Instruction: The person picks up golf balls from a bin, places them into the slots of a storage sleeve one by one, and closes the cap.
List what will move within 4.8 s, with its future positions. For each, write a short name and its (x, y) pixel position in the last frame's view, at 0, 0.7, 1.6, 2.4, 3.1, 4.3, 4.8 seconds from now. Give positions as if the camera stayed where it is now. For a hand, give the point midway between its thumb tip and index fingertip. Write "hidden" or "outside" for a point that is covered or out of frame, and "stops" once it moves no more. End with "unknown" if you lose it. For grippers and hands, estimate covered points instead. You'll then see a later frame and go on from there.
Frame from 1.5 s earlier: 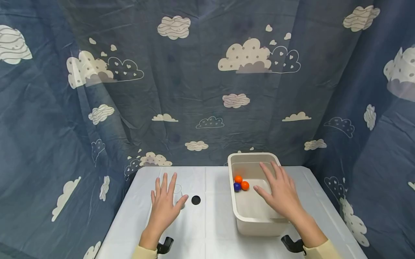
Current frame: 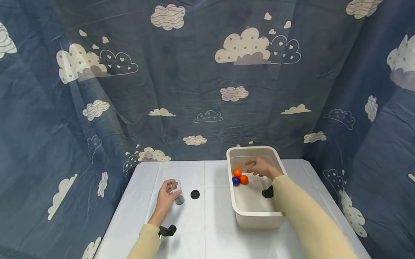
clear plastic storage sleeve: (178, 192) (178, 192) (180, 192) (181, 188) (186, 181) (196, 190) (199, 191)
orange golf ball: (244, 180) (244, 180) (246, 185) (245, 173) (242, 169) (212, 180) (212, 182)
left hand: (185, 184) (185, 185) (188, 184) (190, 181) (196, 177) (206, 187) (209, 190)
right hand: (251, 167) (248, 178) (251, 185) (250, 175) (246, 171) (215, 182) (215, 183)

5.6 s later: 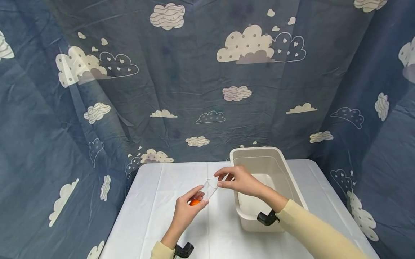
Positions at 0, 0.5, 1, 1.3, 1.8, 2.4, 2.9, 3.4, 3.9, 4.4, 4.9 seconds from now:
clear plastic storage sleeve: (204, 194) (200, 193) (199, 193) (197, 193) stops
orange golf ball: (195, 203) (193, 202) (191, 202) (190, 202) (190, 201) (189, 202) (187, 202) (189, 203) (187, 204) stops
orange golf ball: (241, 175) (241, 175) (241, 175) (241, 175) (241, 175) (240, 177) (240, 180) (243, 172) (246, 169) (240, 165) (225, 175)
left hand: (212, 192) (208, 191) (206, 191) (205, 191) stops
right hand: (222, 180) (229, 165) (238, 160) (241, 164) (243, 169) (247, 177) (245, 180) (248, 173) (250, 168) (244, 166) (231, 174)

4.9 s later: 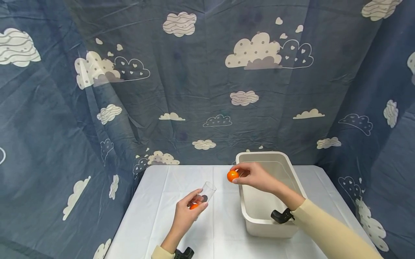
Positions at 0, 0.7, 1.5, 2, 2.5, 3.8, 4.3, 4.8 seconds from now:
clear plastic storage sleeve: (202, 196) (205, 198) (206, 201) (205, 201) (205, 204) (200, 208) stops
orange golf ball: (194, 206) (196, 208) (196, 210) (196, 211) (196, 212) stops
orange golf ball: (233, 176) (220, 185) (204, 204) (204, 204) (204, 206) (200, 210) stops
blue golf ball: hidden hidden hidden hidden hidden hidden (251, 215) (253, 206)
left hand: (210, 195) (214, 197) (214, 199) (213, 199) (213, 200) (209, 205) stops
right hand: (237, 177) (225, 185) (228, 184) (246, 175) (253, 190) (261, 222) (260, 218) (260, 208)

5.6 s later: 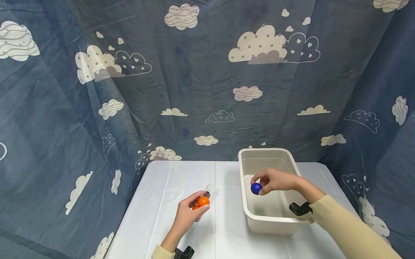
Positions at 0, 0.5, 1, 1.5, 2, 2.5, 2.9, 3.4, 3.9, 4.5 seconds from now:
clear plastic storage sleeve: (205, 200) (207, 200) (207, 201) (209, 201) (209, 201) (200, 199) (189, 198) (185, 199) (184, 202) (184, 202)
orange golf ball: (196, 207) (197, 208) (197, 210) (199, 210) (199, 210) (191, 208) (182, 207) (179, 208) (177, 211) (177, 211)
orange golf ball: (204, 202) (206, 202) (205, 203) (207, 203) (207, 204) (199, 202) (188, 200) (185, 201) (183, 204) (183, 204)
blue golf ball: (256, 189) (251, 183) (240, 182) (228, 186) (221, 189) (204, 192) (193, 190) (189, 191) (187, 194) (187, 194)
left hand: (213, 197) (214, 197) (213, 198) (217, 198) (217, 198) (208, 196) (198, 195) (194, 196) stops
right hand: (261, 189) (255, 184) (245, 183) (233, 186) (226, 190) (222, 191) (216, 192) (209, 196) (210, 191) (210, 195)

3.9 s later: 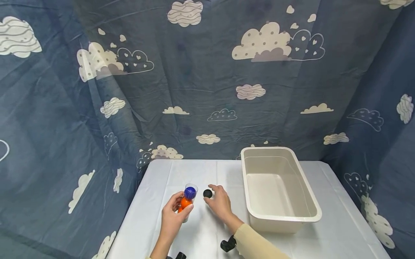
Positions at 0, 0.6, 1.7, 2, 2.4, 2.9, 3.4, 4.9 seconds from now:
clear plastic storage sleeve: (187, 201) (187, 201) (191, 200) (191, 199) (193, 202) (197, 202) (200, 204) (202, 213)
orange golf ball: (180, 210) (181, 211) (185, 209) (185, 208) (186, 211) (190, 211) (191, 213) (193, 218)
orange golf ball: (186, 203) (186, 203) (191, 202) (190, 202) (192, 204) (196, 205) (199, 207) (201, 213)
blue golf ball: (190, 193) (190, 193) (194, 192) (193, 192) (197, 194) (201, 195) (205, 198) (208, 207)
round black cap: (207, 194) (207, 194) (208, 191) (209, 188) (210, 189) (215, 191) (216, 191) (216, 204)
left hand: (196, 197) (195, 198) (200, 196) (200, 196) (202, 199) (205, 200) (210, 202) (213, 209)
right hand: (213, 190) (212, 194) (212, 191) (212, 188) (212, 189) (216, 189) (217, 189) (215, 204)

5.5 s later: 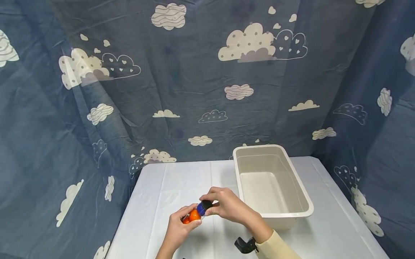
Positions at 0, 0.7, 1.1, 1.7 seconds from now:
clear plastic storage sleeve: (195, 214) (195, 200) (195, 193) (191, 197)
orange golf ball: (195, 215) (194, 202) (195, 194) (191, 197)
blue golf ball: (201, 209) (197, 197) (194, 188) (191, 192)
round black cap: (207, 205) (200, 191) (194, 181) (190, 185)
left hand: (206, 210) (205, 196) (203, 187) (200, 191)
right hand: (208, 206) (212, 189) (233, 178) (253, 182)

